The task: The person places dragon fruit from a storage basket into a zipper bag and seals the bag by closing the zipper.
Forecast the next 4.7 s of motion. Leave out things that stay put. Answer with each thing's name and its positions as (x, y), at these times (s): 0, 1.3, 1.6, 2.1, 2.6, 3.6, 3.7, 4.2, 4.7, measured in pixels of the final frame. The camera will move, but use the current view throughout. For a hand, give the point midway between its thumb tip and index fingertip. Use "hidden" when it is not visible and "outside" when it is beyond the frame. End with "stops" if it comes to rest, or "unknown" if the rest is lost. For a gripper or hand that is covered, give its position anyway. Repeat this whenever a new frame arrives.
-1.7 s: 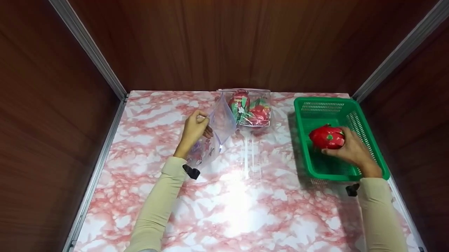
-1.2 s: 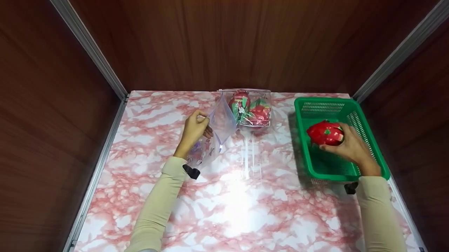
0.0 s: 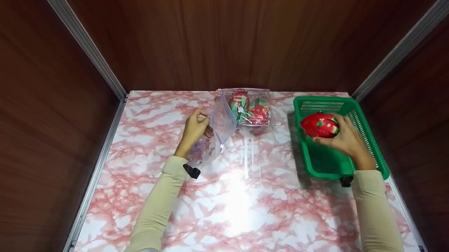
red dragon fruit: (320, 126) (307, 119) (304, 119) (295, 116) (289, 114) (271, 112) (270, 113) (264, 113) (256, 114)
clear printed bag with purple zipper: (214, 135) (216, 134) (218, 134) (220, 136) (223, 138) stops
left hand: (213, 115) (216, 115) (218, 116) (222, 116) (225, 117) stops
right hand: (326, 124) (312, 117) (308, 116) (301, 114) (294, 112) (277, 111) (276, 111) (269, 113) (261, 113)

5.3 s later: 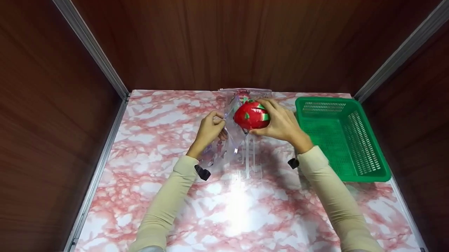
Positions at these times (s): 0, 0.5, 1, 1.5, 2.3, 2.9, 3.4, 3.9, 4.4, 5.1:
red dragon fruit: (252, 116) (247, 121) (243, 126) (241, 127) (238, 130) (237, 132) (236, 137) (234, 140) (234, 141) (236, 146)
clear printed bag with purple zipper: (225, 141) (224, 143) (222, 144) (219, 143) (215, 144) (214, 145) (214, 146) (214, 148) stops
right hand: (256, 114) (251, 119) (246, 124) (243, 126) (240, 127) (238, 127) (240, 129) (239, 133) (239, 135) (246, 134)

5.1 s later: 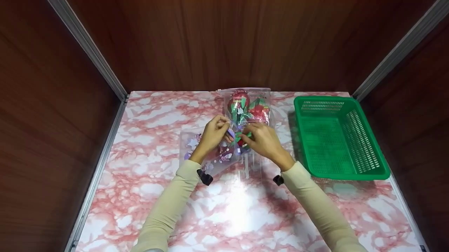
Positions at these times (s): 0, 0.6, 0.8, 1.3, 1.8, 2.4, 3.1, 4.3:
clear printed bag with purple zipper: (214, 150) (214, 151) (214, 151) (215, 151) (217, 152) (220, 153) (222, 153) (232, 156)
left hand: (234, 120) (236, 122) (237, 122) (238, 120) (240, 115) (249, 122) (245, 130) (238, 114)
right hand: (245, 134) (243, 154) (243, 155) (246, 156) (249, 158) (249, 159) (252, 158) (266, 145)

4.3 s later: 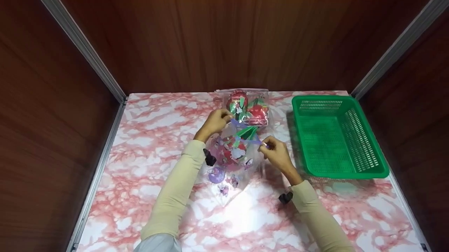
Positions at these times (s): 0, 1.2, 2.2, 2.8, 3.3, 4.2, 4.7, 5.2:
clear printed bag with purple zipper: (231, 157) (237, 144) (239, 134) (240, 133) (240, 132) (244, 133) (247, 133) (248, 134)
left hand: (236, 115) (220, 107) (208, 103) (207, 104) (214, 95) (277, 95) (285, 104) (284, 109)
right hand: (264, 145) (276, 124) (283, 111) stops

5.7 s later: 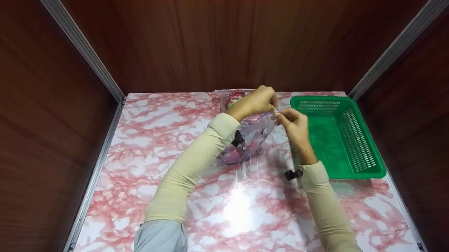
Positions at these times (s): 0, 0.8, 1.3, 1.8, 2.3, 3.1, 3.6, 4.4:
left hand: (279, 109) (277, 108) (274, 108) (266, 107) (261, 108) (250, 107) (244, 107) (240, 106)
right hand: (279, 112) (277, 111) (278, 110) (279, 109) (279, 109) (284, 110) (287, 110) (289, 109)

